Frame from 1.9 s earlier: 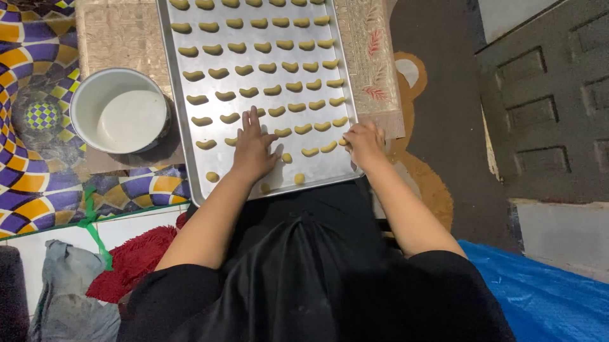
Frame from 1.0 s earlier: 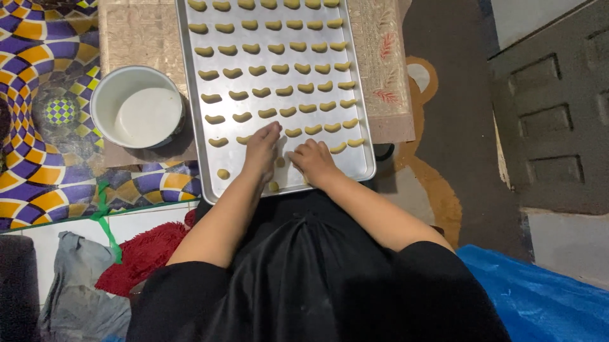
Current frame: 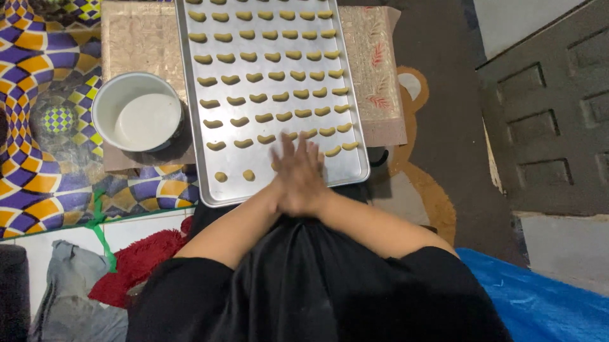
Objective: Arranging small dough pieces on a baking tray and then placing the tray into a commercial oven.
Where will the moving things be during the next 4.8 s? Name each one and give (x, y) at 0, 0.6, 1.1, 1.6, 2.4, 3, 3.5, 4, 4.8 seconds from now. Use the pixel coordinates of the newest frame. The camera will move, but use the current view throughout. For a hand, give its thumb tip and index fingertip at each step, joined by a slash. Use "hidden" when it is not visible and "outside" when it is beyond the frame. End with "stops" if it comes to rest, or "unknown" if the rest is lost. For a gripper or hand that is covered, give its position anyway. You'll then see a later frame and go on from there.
yellow dough piece: (284, 166) (280, 167) hidden hidden hidden hidden hidden hidden (294, 174)
left hand: (294, 177)/(298, 140) (254, 142)/(310, 154) (254, 149)/(279, 135) (247, 165)/(278, 142) (254, 150)/(293, 142) (261, 147)/(304, 135) (256, 147)/(298, 131) (253, 149)/(300, 129) (245, 142)/(308, 131)
right hand: (276, 188)/(285, 134) (272, 167)/(293, 123) (256, 215)/(268, 142) (263, 186)/(281, 134) (268, 217)/(280, 148) (287, 168)/(310, 115) (278, 220)/(290, 145) (279, 170)/(295, 127) (289, 168)/(310, 113)

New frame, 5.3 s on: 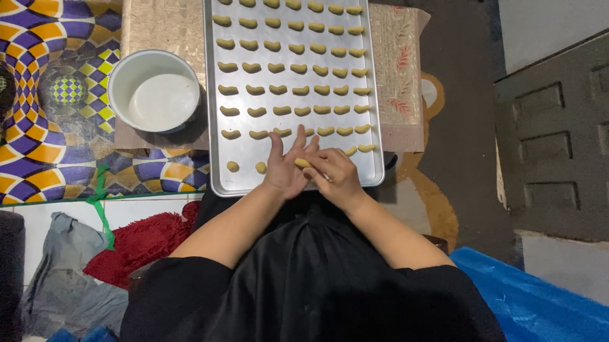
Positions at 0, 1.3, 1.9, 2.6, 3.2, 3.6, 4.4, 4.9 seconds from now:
yellow dough piece: (303, 163) (307, 151) hidden hidden hidden (321, 161) stops
yellow dough piece: hidden (291, 160) (293, 156) hidden hidden hidden hidden (274, 173)
left hand: (260, 134)/(302, 124) (270, 120)/(268, 120) (273, 125)/(276, 127) (262, 131)/(304, 139) (262, 135)/(313, 139) (251, 138)/(294, 134) (237, 133)/(278, 133) (235, 136)/(278, 140)
right hand: (302, 167)/(303, 159) (310, 157)/(311, 153) (289, 166)/(291, 154) (284, 167)/(302, 122) (266, 218)/(284, 140) (255, 222)/(270, 145) (249, 222)/(252, 154) (257, 175)/(274, 126)

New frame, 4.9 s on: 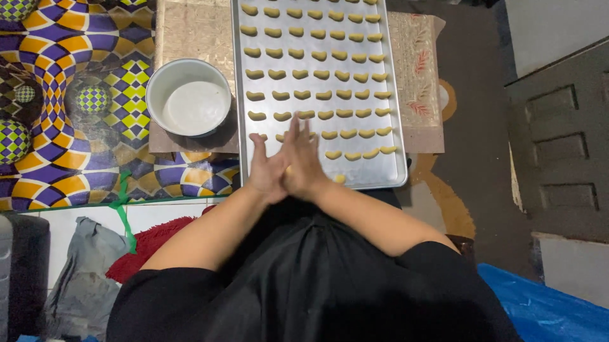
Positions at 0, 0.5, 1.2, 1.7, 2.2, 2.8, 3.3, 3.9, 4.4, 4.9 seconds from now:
yellow dough piece: (287, 170) (291, 169) (296, 169) hidden hidden hidden (295, 168) (291, 178) (313, 157) (310, 157)
left hand: (250, 132)/(291, 138) (268, 137)/(308, 138) (252, 134)/(313, 136) (262, 138)/(312, 144) (254, 138)/(292, 124) (256, 138)/(293, 125) (251, 136)/(304, 135) (261, 133)/(281, 131) (266, 122)/(261, 122) (264, 120)/(261, 122)
right hand: (271, 172)/(287, 124) (276, 176)/(297, 116) (278, 175)/(297, 120) (276, 191)/(298, 122) (272, 207)/(277, 146) (284, 158)/(310, 113) (311, 166)/(314, 129) (294, 180)/(292, 180) (315, 161)/(314, 156) (309, 167)/(308, 156)

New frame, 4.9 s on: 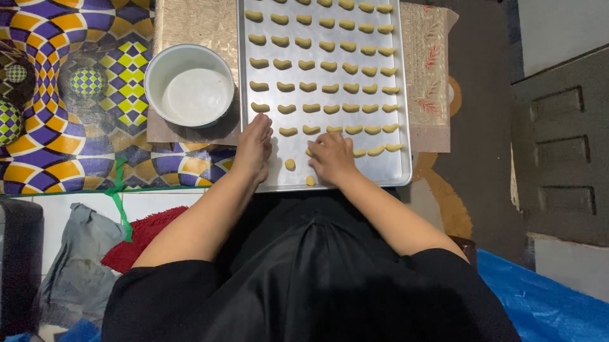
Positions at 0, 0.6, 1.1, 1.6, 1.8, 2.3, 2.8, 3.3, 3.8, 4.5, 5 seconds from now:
left hand: (266, 113)/(263, 115) (264, 123)/(296, 132) (250, 127)/(303, 122) (262, 133)/(303, 133) (254, 127)/(308, 126) (268, 151)/(308, 141) (260, 183)/(276, 134) (249, 126)/(304, 124) (274, 131)/(307, 134) (253, 132)/(313, 134) (265, 162)/(305, 145)
right hand: (309, 162)/(308, 151) (274, 170)/(273, 152) (281, 156)/(295, 112) (269, 172)/(291, 119) (275, 169)/(298, 120) (277, 172)/(301, 110) (267, 193)/(287, 130) (275, 174)/(297, 121) (282, 165)/(304, 112) (276, 172)/(305, 114) (278, 177)/(301, 112)

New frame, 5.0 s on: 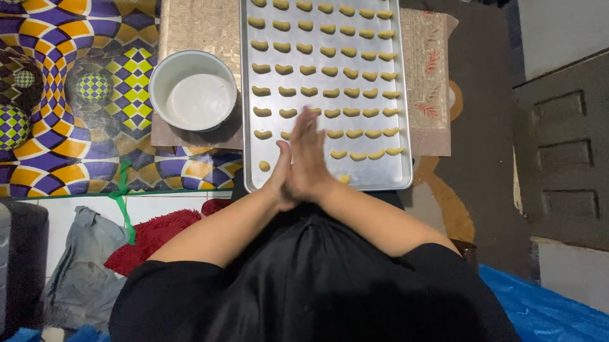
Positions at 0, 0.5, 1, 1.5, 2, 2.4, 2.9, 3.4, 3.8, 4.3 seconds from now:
left hand: (267, 164)/(308, 148) (259, 134)/(299, 128) (257, 139)/(306, 128) (258, 139)/(300, 125) (250, 131)/(312, 132) (252, 132)/(286, 128) (297, 136)/(291, 139) (260, 112)/(257, 117) (257, 111)/(258, 114) (263, 126)/(287, 138)
right hand: (280, 179)/(304, 115) (272, 219)/(285, 142) (282, 165)/(308, 115) (281, 162)/(311, 113) (317, 161)/(314, 123) (297, 172)/(295, 162) (295, 175)/(294, 173) (295, 164)/(293, 158) (275, 176)/(276, 170) (272, 169)/(273, 155)

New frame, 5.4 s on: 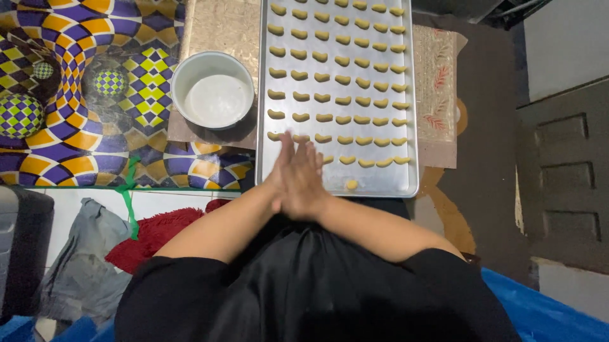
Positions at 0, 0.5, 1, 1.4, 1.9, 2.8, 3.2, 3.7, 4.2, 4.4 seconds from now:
left hand: (266, 137)/(307, 144) (261, 132)/(305, 138) (272, 134)/(318, 138) (272, 132)/(311, 127) (268, 135)/(309, 137) (262, 129)/(306, 131) (263, 132)/(299, 123) (263, 141)/(298, 129) (262, 145)/(299, 128) (262, 138)/(311, 133)
right hand: (270, 188)/(289, 138) (282, 200)/(299, 135) (292, 153)/(318, 109) (287, 160)/(310, 112) (268, 189)/(288, 134) (275, 204)/(285, 145) (275, 201)/(281, 145) (286, 145)/(323, 109) (281, 166)/(310, 120) (283, 170)/(305, 118)

